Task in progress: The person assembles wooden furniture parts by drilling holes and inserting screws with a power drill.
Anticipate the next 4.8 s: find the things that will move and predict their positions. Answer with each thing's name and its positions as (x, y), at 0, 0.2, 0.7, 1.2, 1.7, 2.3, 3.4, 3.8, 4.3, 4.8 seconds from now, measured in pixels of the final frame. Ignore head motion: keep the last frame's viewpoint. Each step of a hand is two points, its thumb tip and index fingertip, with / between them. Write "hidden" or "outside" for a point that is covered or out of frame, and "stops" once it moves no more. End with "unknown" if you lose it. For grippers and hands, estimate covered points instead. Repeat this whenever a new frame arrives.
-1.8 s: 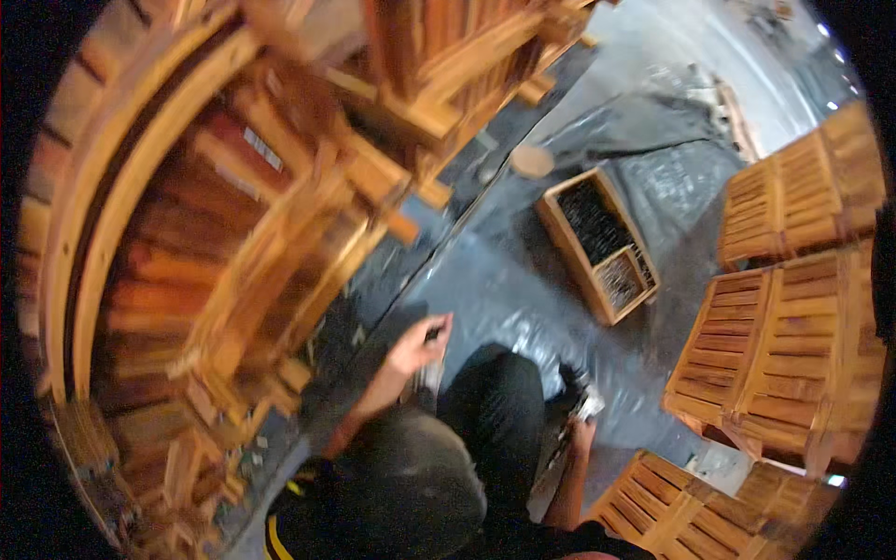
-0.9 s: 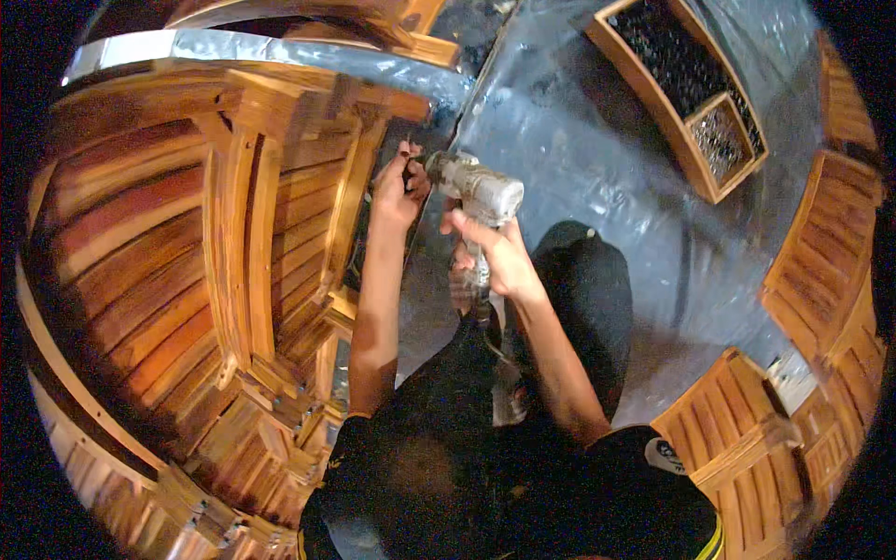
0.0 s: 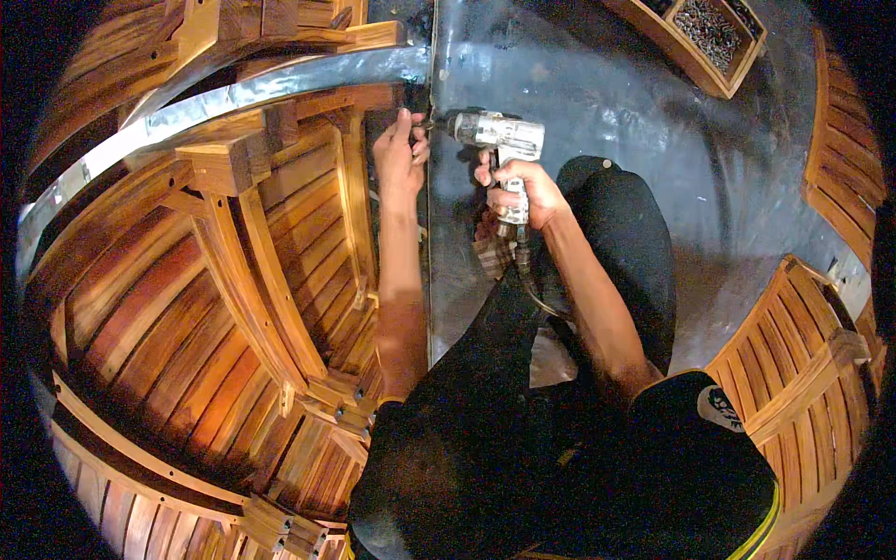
silver pneumatic drill: (507, 140) (506, 137) (506, 133) (507, 134) (509, 131) (505, 135) (523, 125) (521, 132) (509, 126) (493, 113)
handful of black plastic foot caps: (413, 141) (420, 143) (401, 156) (403, 145) (398, 142) (397, 137) (421, 125) (422, 131) (424, 128) (416, 128)
left hand: (403, 112)/(420, 118) (405, 116)/(423, 114) (389, 136)/(402, 126) (378, 123)/(403, 119) (378, 120)/(396, 109) (380, 114)/(397, 112) (405, 98)/(421, 103) (406, 101)/(421, 104) (410, 99)/(426, 103) (397, 106)/(411, 100)
right hand: (501, 173)/(487, 162) (505, 170)/(490, 157) (506, 171)/(489, 154) (508, 175)/(493, 156) (509, 175)/(495, 155) (503, 177)/(489, 157) (516, 174)/(501, 153) (515, 177)/(499, 155) (511, 169)/(494, 146) (492, 152)/(480, 137)

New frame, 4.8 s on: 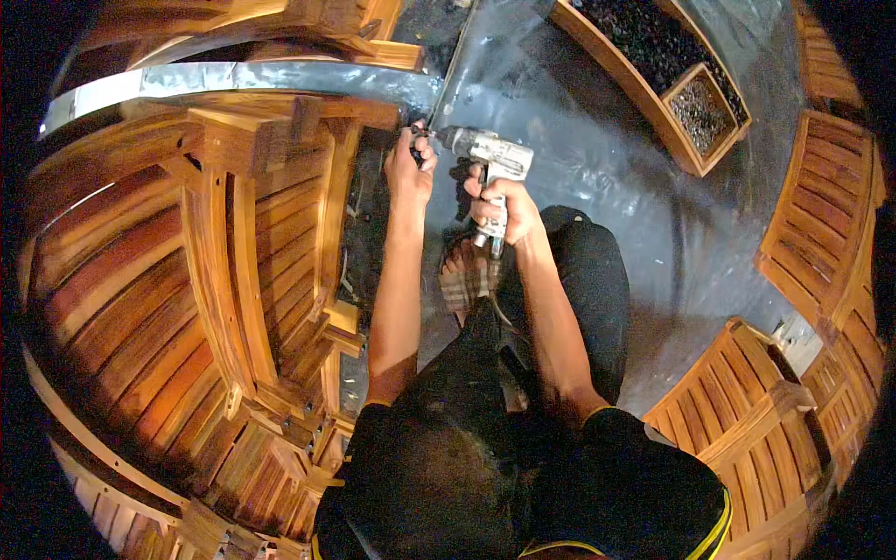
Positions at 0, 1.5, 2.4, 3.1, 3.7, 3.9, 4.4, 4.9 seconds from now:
silver pneumatic drill: (498, 157) (489, 148) (466, 152) (482, 150) (485, 151) (485, 151) (493, 145) (483, 147)
handful of black plastic foot caps: (417, 154) (408, 156) (389, 184) (426, 203) (424, 207) (427, 206) (443, 209) (412, 222)
left hand: (405, 128)/(419, 126) (402, 127)/(407, 129) (404, 154)/(411, 147) (418, 182)/(425, 192) (414, 186)/(424, 195) (419, 184)/(428, 191) (437, 186)/(446, 197) (407, 201)/(415, 211)
right hand: (490, 192)/(480, 176) (476, 179)/(467, 163) (475, 178)/(465, 165) (472, 181)/(462, 168) (475, 178)/(465, 162) (475, 181)/(465, 166) (480, 174)/(471, 162) (468, 179)/(461, 163)

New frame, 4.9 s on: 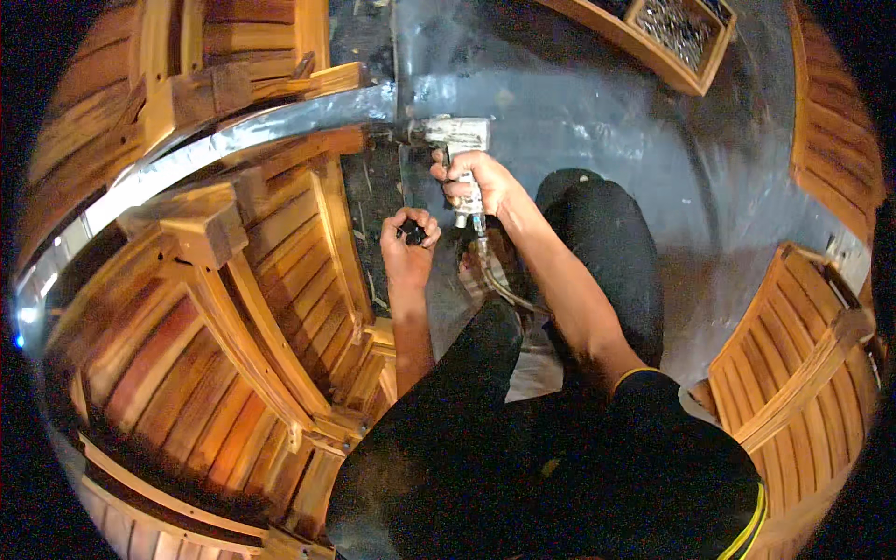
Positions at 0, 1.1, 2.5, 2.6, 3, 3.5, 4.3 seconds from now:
silver pneumatic drill: (458, 136) (453, 136) (470, 141) (467, 137) (465, 145) (501, 122) (508, 190)
handful of black plastic foot caps: (412, 232) (395, 245) (408, 256) (411, 248) (425, 248) (424, 232) (430, 234)
left hand: (401, 213)/(411, 221) (385, 243)/(388, 226) (389, 232)/(399, 214) (397, 227)/(404, 208) (415, 230)/(410, 213) (424, 221)/(402, 197) (422, 223)/(428, 198)
right hand: (452, 174)/(442, 159) (445, 173)/(434, 158) (478, 163)/(458, 150) (477, 161)/(460, 150) (474, 165)/(457, 158) (495, 147)/(481, 140) (525, 235)/(501, 209)

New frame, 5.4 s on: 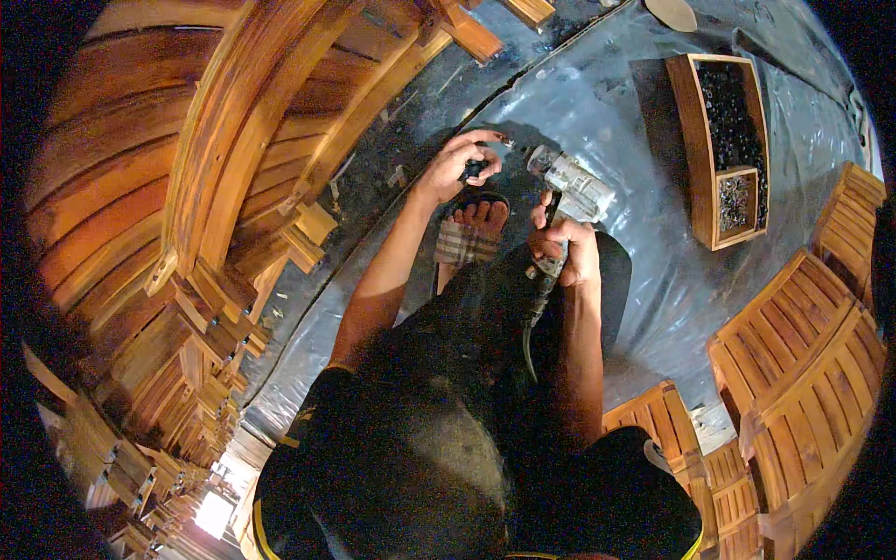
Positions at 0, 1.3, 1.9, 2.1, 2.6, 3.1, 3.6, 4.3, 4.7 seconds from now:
silver pneumatic drill: (577, 189) (611, 191) (608, 227) (614, 217) (623, 213) (618, 215) (608, 212) (610, 204) (622, 194)
handful of black plastic foot caps: (475, 168) (476, 129) (474, 117) (485, 104) (473, 123) (460, 107) (462, 108) (460, 104) (473, 86)
single black plastic foot cap: hidden hidden hidden hidden hidden hidden (483, 62) (508, 71) (513, 42)
left hand: (483, 149)/(500, 141) (481, 80)/(494, 94) (481, 52)/(499, 82) (484, 31)/(508, 60) (467, 76)/(498, 83) (459, 73)/(482, 73) (462, 58)/(496, 65) (486, 56)/(504, 71) (495, 29)/(512, 43)
right hand: (555, 231)/(548, 200) (590, 222)/(564, 197) (553, 271)/(550, 235) (552, 266)/(557, 222) (565, 255)/(568, 220) (562, 262)/(562, 236) (548, 263)/(559, 253) (558, 259)/(561, 212) (568, 248)/(574, 200)

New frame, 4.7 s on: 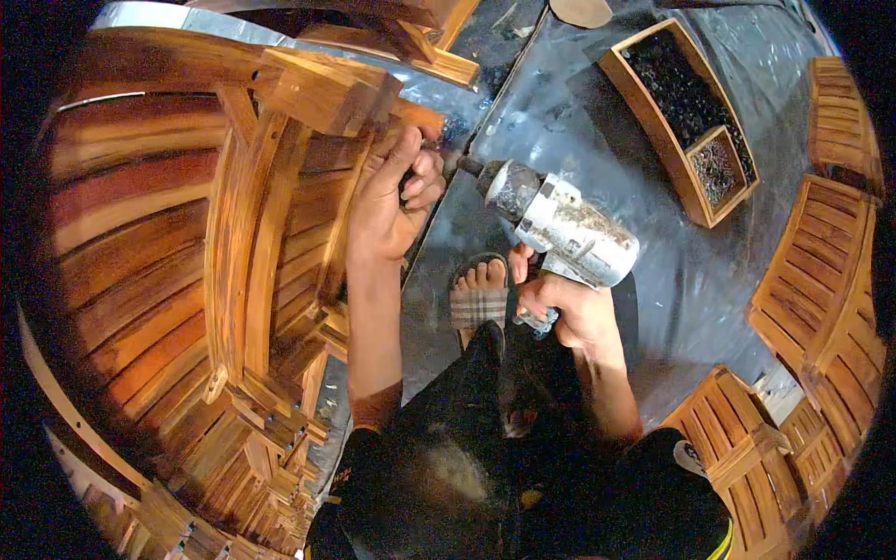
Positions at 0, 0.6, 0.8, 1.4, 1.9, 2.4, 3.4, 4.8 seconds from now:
silver pneumatic drill: (567, 230) (542, 195) (536, 190) (537, 187) (536, 184) (524, 178) (523, 170) (567, 188)
handful of black plastic foot caps: (407, 188) (411, 162) (406, 163) (404, 164) (404, 164) (418, 268) (429, 260) (434, 244)
single black plastic foot cap: (420, 144) (402, 109) (393, 108) (391, 112) (391, 113) (381, 105) stops
left hand: (405, 132)/(426, 135) (390, 107)/(421, 94) (383, 112)/(410, 91) (385, 116)/(407, 98) (384, 116)/(407, 96) (413, 242)/(432, 213) (422, 239)/(438, 226) (434, 218)/(446, 198)
right hand: (531, 296)/(525, 252) (505, 259)/(496, 218) (500, 252)/(491, 211) (506, 247)/(495, 208) (504, 246)/(492, 194) (495, 238)/(491, 214) (493, 231)/(485, 199) (548, 238)/(540, 208)

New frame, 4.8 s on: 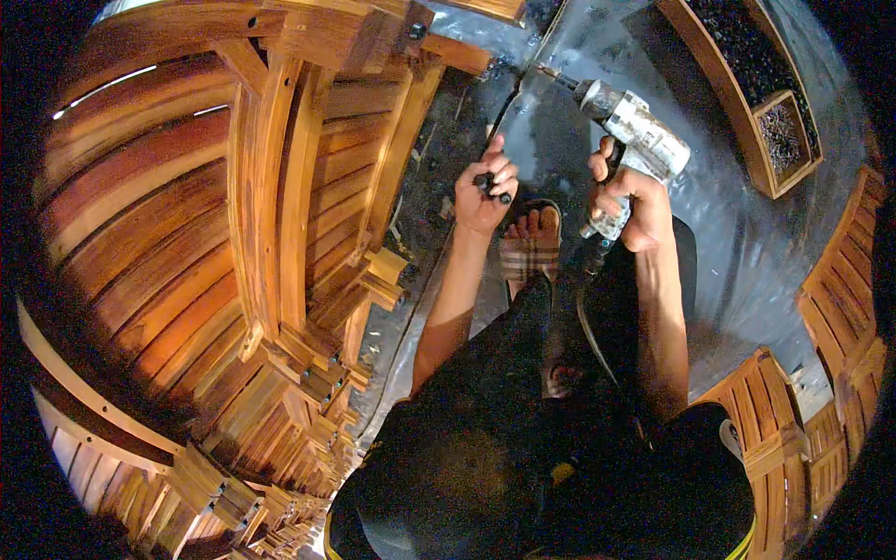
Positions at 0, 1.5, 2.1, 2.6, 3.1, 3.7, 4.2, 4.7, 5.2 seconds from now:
silver pneumatic drill: (638, 134) (660, 140) (657, 134) (652, 134) (654, 135) (647, 135) (642, 138) (623, 144) (616, 146)
handful of black plastic foot caps: (489, 186) hidden (501, 126) (510, 144) (521, 154) (516, 176) (511, 175) (488, 133) (499, 125)
left hand: (489, 158)/(502, 137) (548, 19)/(527, 10) (503, 105)/(502, 120) (513, 124)/(526, 95) (526, 133)/(541, 107) (521, 157)/(541, 141) (506, 136)/(528, 152) (481, 92)/(502, 101) (488, 78)/(505, 90)
right hand: (617, 188)/(608, 153) (630, 171)/(633, 144) (628, 169)/(629, 144) (628, 169)/(628, 145) (629, 169)/(626, 143) (621, 171)/(620, 146) (614, 177)/(613, 148) (603, 202)/(594, 170) (601, 206)/(589, 175)

